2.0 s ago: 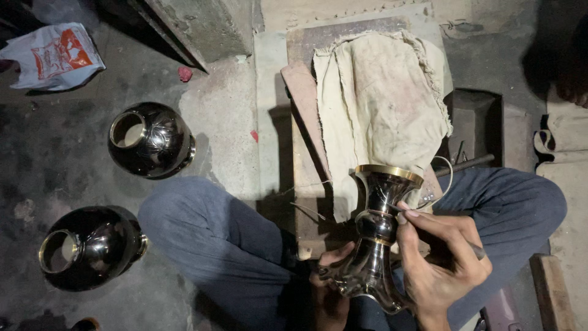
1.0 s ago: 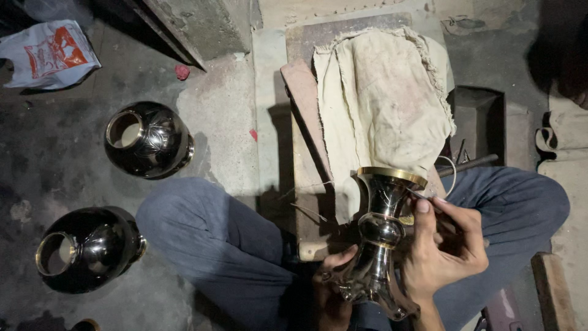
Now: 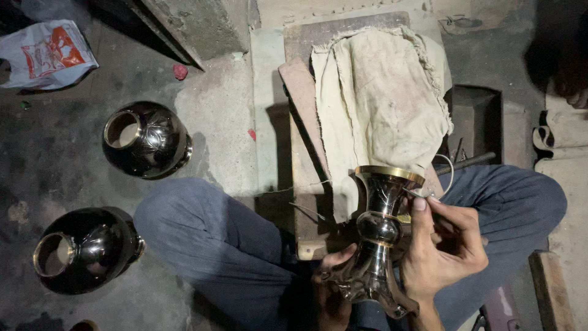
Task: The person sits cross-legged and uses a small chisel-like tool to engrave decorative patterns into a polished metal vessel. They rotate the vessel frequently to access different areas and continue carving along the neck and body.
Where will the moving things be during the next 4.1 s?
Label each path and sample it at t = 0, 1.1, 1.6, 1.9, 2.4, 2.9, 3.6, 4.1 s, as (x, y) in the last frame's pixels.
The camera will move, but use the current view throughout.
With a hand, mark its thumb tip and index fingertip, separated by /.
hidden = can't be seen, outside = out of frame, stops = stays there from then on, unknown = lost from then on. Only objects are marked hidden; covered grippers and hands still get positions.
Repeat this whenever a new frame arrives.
black fluted metal vase neck with brass rim: (377, 239) (378, 237) (373, 233) (339, 209) (341, 155) stops
thin metal engraving chisel: (443, 214) (439, 221) (471, 211) (506, 189) (448, 171) (429, 158) stops
left hand: (341, 271)/(350, 249) (350, 273)/(352, 245) (337, 263)/(333, 238) (309, 235)/(283, 191) (312, 123)/(326, 96) (309, 119)/(322, 91) stops
right hand: (421, 199)/(426, 205) (413, 204)/(422, 210) (459, 202)/(462, 205) (485, 189)/(494, 193) (421, 181)/(431, 157) (402, 164)/(416, 144) (406, 169)/(402, 161) (406, 168)/(402, 160)

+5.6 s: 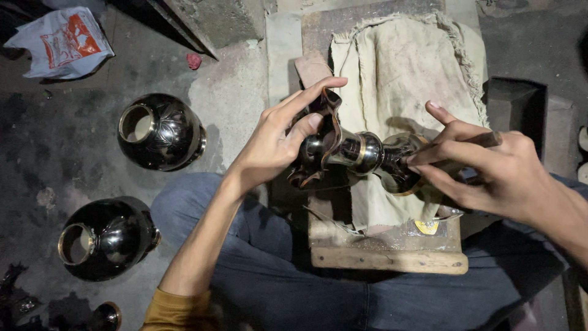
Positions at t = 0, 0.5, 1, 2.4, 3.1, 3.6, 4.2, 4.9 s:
black fluted metal vase neck with brass rim: (356, 152) (357, 151) (358, 151) (353, 158) (347, 175) (357, 185) (365, 197) (368, 207)
thin metal engraving chisel: (455, 150) (452, 150) (452, 148) hidden (459, 187) (456, 185) (462, 192) (465, 189)
left hand: (325, 115)/(340, 78) (327, 116)/(340, 78) (326, 115)/(341, 75) (309, 130)/(326, 101) (292, 177)/(298, 158) (318, 199)/(303, 170) (330, 226)/(298, 188) (339, 234)/(315, 211)
right hand: (430, 170)/(429, 161) (430, 170)/(430, 168) (433, 172)/(438, 166) (548, 151)/(553, 146) (440, 179)/(458, 167) (415, 169)/(428, 163) (432, 183)/(444, 174) (424, 183)/(437, 175)

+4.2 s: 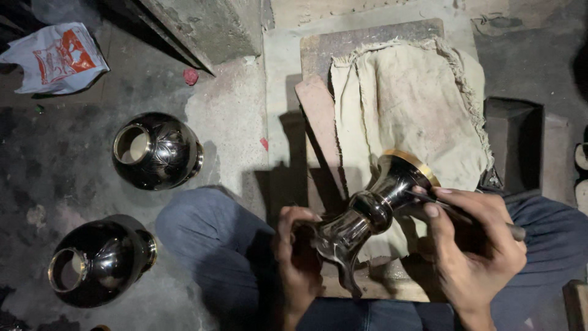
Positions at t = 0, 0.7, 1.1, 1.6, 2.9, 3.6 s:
black fluted metal vase neck with brass rim: (366, 217) (368, 227) (370, 228) (370, 225) (361, 195) (360, 189)
thin metal engraving chisel: (464, 213) (467, 213) (466, 213) (466, 208) (489, 192) (457, 177)
left hand: (330, 245)/(298, 208) (339, 254)/(315, 231) (341, 260)/(317, 241) (344, 261)/(313, 236) (321, 184)/(321, 151) (310, 161)/(322, 137)
right hand: (433, 204)/(445, 196) (425, 205)/(438, 198) (424, 204)/(435, 199) (425, 203)/(437, 196) (455, 192)/(458, 190) (429, 195)/(426, 181)

